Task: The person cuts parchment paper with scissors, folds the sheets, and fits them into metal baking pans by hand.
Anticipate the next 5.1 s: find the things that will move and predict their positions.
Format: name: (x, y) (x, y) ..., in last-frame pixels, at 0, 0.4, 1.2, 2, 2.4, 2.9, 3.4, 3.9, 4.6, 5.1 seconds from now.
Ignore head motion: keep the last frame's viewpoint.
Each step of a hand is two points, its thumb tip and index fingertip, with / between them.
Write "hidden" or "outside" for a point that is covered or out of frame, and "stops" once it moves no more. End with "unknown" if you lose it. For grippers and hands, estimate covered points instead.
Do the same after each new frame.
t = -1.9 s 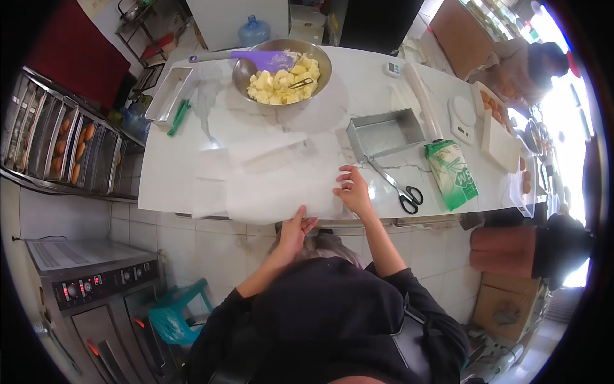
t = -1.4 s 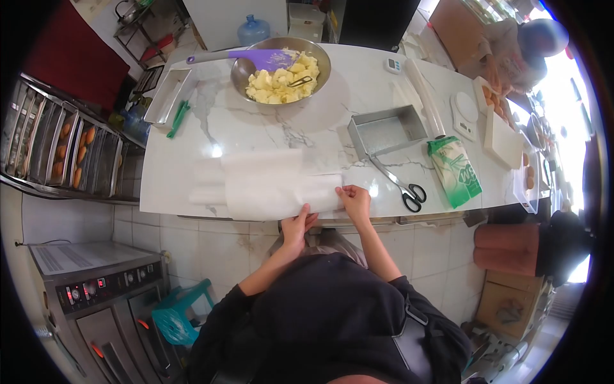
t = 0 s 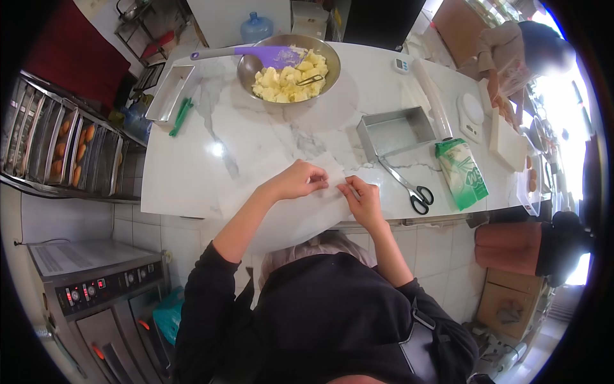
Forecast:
black-handled scissors: (408, 187) (408, 187) (408, 187) (408, 187) (400, 224) (368, 275) (358, 260) (342, 233) (340, 229) (337, 226)
white parchment paper sheet: (283, 202) (276, 186) (280, 181) (283, 180) (286, 178) (292, 181) (292, 182) (291, 182) stops
white parchment paper sheet: (259, 196) (258, 197) (262, 196) (265, 194) (268, 191) (275, 191) stops
left hand: (323, 189)/(327, 181) (327, 177)/(328, 165) (331, 209)/(320, 177) (315, 207)/(318, 203) (316, 204)/(317, 202) (326, 203)/(330, 197) (323, 203)/(327, 196) (324, 208)/(329, 197) stops
right hand: (341, 185)/(344, 184) (347, 175)/(348, 178) (352, 174)/(353, 176) (423, 198)/(428, 189) (405, 241)/(398, 240) (378, 274)/(361, 282) (372, 280)/(358, 287) (350, 248)/(350, 261) (343, 246)/(345, 258) (335, 243)/(337, 254)

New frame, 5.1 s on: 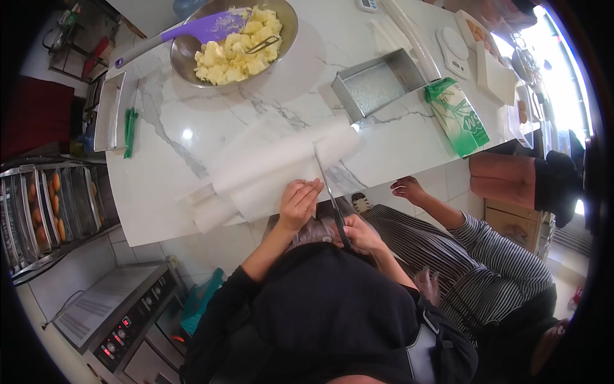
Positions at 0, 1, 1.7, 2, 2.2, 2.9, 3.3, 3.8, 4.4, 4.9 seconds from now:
black-handled scissors: (335, 205) (367, 165) (354, 133) stops
white parchment paper sheet: (271, 167) (229, 158) (213, 136) (216, 127) (213, 129) (211, 130) (212, 132) (206, 132) (227, 128) (237, 129)
white parchment paper sheet: (254, 186) (217, 175) (203, 159) (207, 143) (213, 136) (216, 131) (215, 135) (209, 131) (206, 132) (204, 136)
small parchment paper piece: hidden (304, 121) (282, 132) (275, 146) hidden hidden hidden (255, 163) (451, 98) (425, 57)
left hand: (315, 193)/(321, 183) (279, 173)/(286, 167) (260, 169)/(266, 166) (256, 165)/(259, 145) (245, 163)/(249, 140) (243, 168)/(250, 150) (243, 169)/(248, 154) (243, 173)/(254, 149) (246, 167)/(256, 145) (242, 167)/(240, 161)
right hand: (339, 229)/(343, 238) (371, 193)/(383, 190) (283, 142)/(277, 122) (276, 152)/(272, 139) (255, 160)/(259, 152) (254, 156)/(258, 152) (251, 162)/(256, 158) (251, 178)/(252, 167) (475, 96)/(475, 96) (438, 65)/(444, 62)

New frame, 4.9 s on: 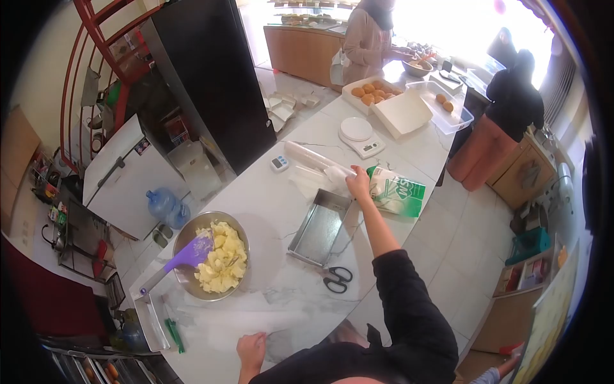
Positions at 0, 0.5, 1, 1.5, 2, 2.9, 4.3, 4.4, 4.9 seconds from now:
white parchment paper sheet: (249, 317) (254, 336) (229, 352) (222, 374) (263, 359) (331, 223) (325, 213) (329, 210) (330, 211)
left hand: (265, 337)/(263, 334) (250, 343)/(244, 340) (183, 380)/(180, 376) outside (281, 364)/(279, 356) (297, 233)/(281, 224) (316, 238)/(311, 229) (322, 237)/(319, 227) (347, 226)/(347, 215)
right hand: (350, 175)/(353, 167) (277, 336)/(273, 321) (273, 334)/(270, 323) (246, 365)/(245, 339) outside/(260, 340) (339, 195)/(350, 198) (348, 203)/(344, 182) (346, 203)/(341, 184) (396, 69)/(408, 40)

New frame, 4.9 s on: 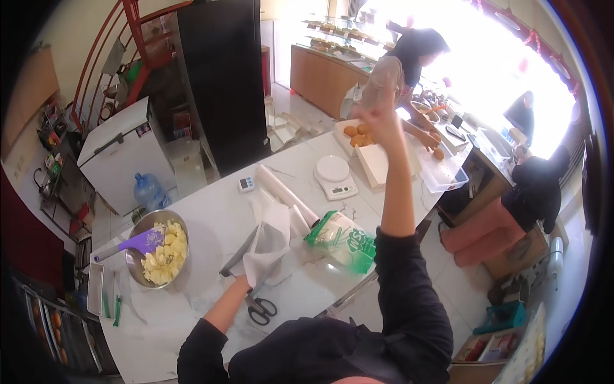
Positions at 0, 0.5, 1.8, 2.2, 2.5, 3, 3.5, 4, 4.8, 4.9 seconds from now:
wide rectangular metal baking pan: (245, 258) (245, 258) (245, 258) (245, 258) (245, 258) (245, 258) (245, 258) (245, 258) (260, 265) (261, 263)
white parchment paper sheet: (269, 244) (267, 267) (264, 265) stops
left hand: (281, 263)/(285, 252) (278, 273)/(273, 258) (233, 259)/(231, 258) (229, 260)/(225, 258) (232, 262)/(225, 257) (223, 258)/(222, 257) (222, 258)/(222, 259) (240, 256)/(247, 251) (237, 256)/(237, 258) (237, 257)/(238, 257)
right hand: (356, 113)/(383, 82) (277, 252)/(276, 257) (279, 239)/(272, 231) (278, 234)/(277, 233) (276, 236)/(277, 232) (274, 234)/(274, 231) (275, 228)/(278, 228) (270, 235)/(267, 234) (276, 236)/(274, 235) (274, 235)/(273, 229)

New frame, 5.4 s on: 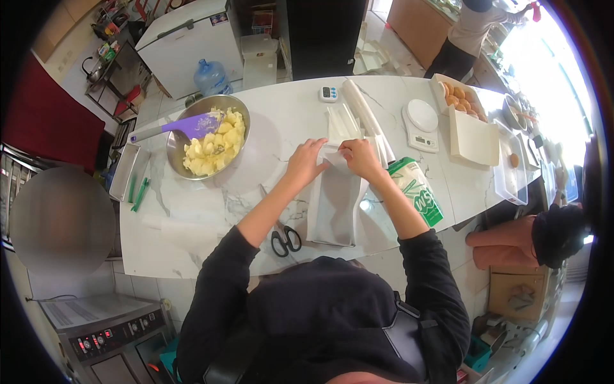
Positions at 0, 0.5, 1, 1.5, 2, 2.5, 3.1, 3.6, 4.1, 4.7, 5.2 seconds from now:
wide rectangular metal baking pan: (335, 201) (347, 207) (347, 207) (347, 207) (347, 207) (347, 207) (344, 213) (327, 210) (330, 211) (317, 211) (330, 203)
white parchment paper sheet: (337, 200) (343, 200) (347, 200) (350, 203) (352, 204) (350, 211) (345, 212) (329, 207) (331, 206) (317, 205) (328, 197)
left hand: (327, 161)/(325, 141) (325, 161)/(321, 158) (326, 162)/(319, 162) (325, 162)/(321, 169) (319, 157)/(319, 162) (326, 173)/(328, 174) (319, 178)/(323, 176) (297, 185)/(301, 171) (293, 191)/(299, 165) (295, 186)/(298, 171) (314, 199)/(313, 196)
right hand: (348, 158)/(343, 150) (360, 163)/(363, 159) (359, 161)/(360, 161) (357, 163)/(359, 163) (355, 162)/(360, 164) (355, 162)/(364, 164) (350, 173)/(349, 171) (344, 191)/(355, 165) (351, 188)/(354, 171) (345, 190)/(341, 176) (333, 219)/(333, 209)

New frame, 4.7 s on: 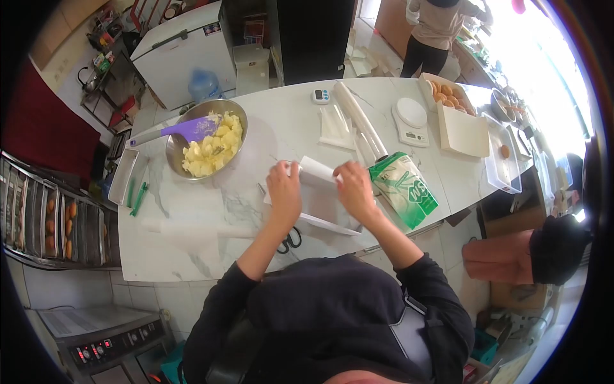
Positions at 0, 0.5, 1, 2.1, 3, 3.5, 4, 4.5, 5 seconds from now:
wide rectangular metal baking pan: (316, 202) (327, 198) (329, 204) (322, 210) stops
white parchment paper sheet: (316, 197) (325, 192) (329, 199) (323, 205) (323, 201) (323, 206) (323, 205) (328, 207) (329, 205)
left hand: (294, 180)/(295, 164) (311, 195)/(311, 192) (306, 194)/(303, 194) (300, 205)/(297, 199) (294, 195)/(293, 195) (301, 215)/(297, 204) (306, 215)/(301, 199) (326, 228)/(333, 201) (334, 223)/(336, 210)
right hand: (341, 181)/(337, 168) (331, 213)/(331, 203) (348, 221)/(346, 218) (344, 223)/(349, 212) (347, 211)/(354, 199) (345, 221)/(347, 214) (346, 218)/(351, 206) (365, 213)/(370, 219) (366, 213)/(373, 210)

